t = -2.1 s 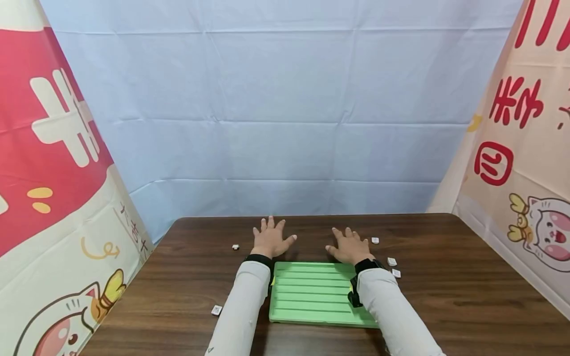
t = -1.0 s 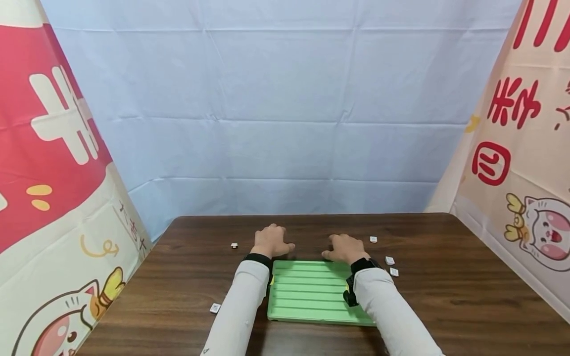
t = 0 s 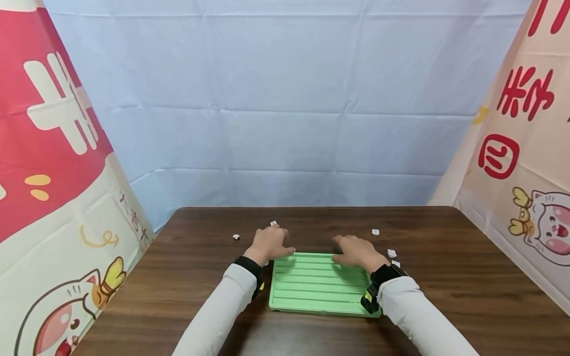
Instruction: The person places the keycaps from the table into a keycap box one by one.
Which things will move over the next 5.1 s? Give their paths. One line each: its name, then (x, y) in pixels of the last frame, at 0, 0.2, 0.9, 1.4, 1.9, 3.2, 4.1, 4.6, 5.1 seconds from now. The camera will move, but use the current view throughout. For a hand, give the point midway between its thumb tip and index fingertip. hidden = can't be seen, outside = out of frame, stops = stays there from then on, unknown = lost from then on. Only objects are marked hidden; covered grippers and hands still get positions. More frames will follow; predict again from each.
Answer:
left hand: (298, 243) (296, 245) (281, 253) (273, 258) (266, 269) (261, 286) (251, 291) stops
right hand: (339, 250) (341, 253) (349, 263) (358, 272) (363, 279) (376, 295) stops

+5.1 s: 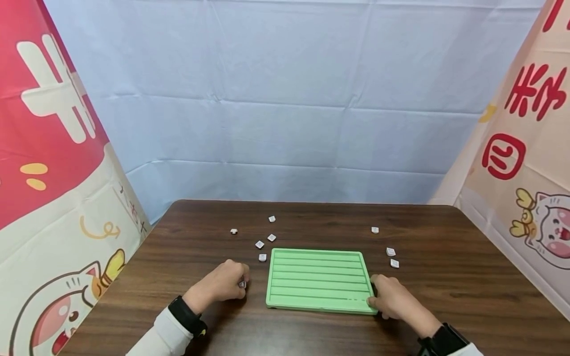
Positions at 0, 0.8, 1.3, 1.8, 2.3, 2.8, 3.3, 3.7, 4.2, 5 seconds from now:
small white keycap: (242, 284) (247, 278) (250, 270) (253, 272) (253, 273) (253, 273) (254, 269) (256, 272) (261, 271) (271, 269)
left hand: (248, 285) (251, 280) (256, 273) (260, 273) (264, 278) (261, 275) (265, 273) (266, 277) (271, 274) (280, 270)

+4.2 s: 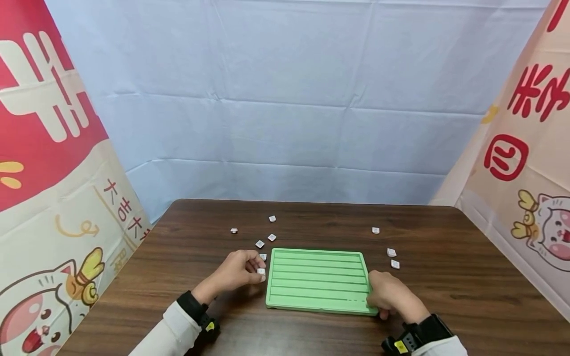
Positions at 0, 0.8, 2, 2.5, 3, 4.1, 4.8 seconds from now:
small white keycap: (261, 271) (271, 268) (277, 266) stops
left hand: (270, 274) (280, 270) (284, 266) (286, 268) (285, 268) (284, 261) (276, 264)

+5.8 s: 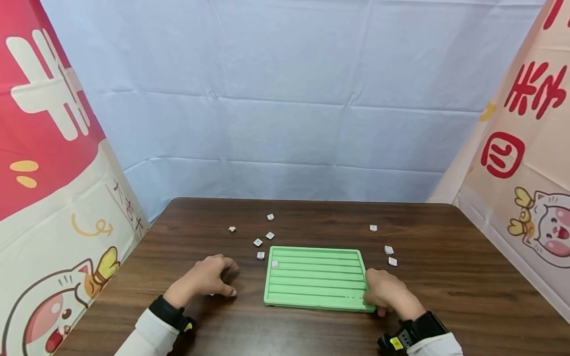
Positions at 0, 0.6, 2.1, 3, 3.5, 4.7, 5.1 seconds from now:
left hand: (244, 281) (234, 289) (227, 274) (231, 266) (233, 263) (237, 256) (239, 262)

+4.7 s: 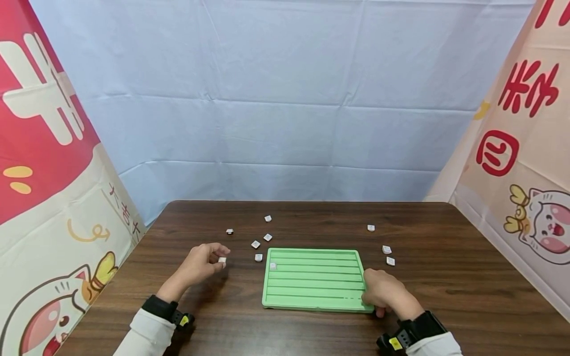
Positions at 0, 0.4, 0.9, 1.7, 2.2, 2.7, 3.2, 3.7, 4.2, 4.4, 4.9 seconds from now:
small white keycap: (222, 260) (224, 263) (225, 261) (234, 263) (237, 263) (253, 262) (267, 259) (274, 261) (279, 262) stops
left hand: (235, 258) (237, 265) (236, 263) (242, 264) (246, 264) (261, 263) (275, 259) (283, 262) (289, 264) stops

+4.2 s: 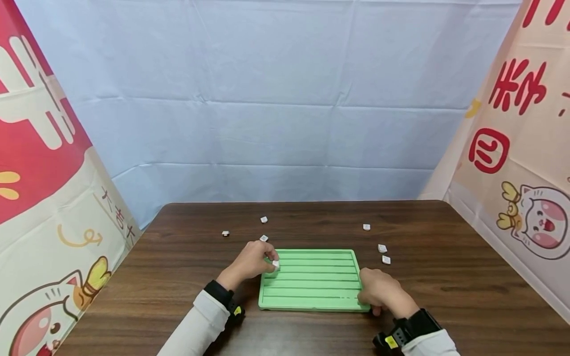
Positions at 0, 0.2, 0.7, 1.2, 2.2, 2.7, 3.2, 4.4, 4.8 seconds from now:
left hand: (285, 265) (285, 266) (285, 267) (286, 268) (285, 269) (288, 266) (285, 252) (266, 258) (264, 260)

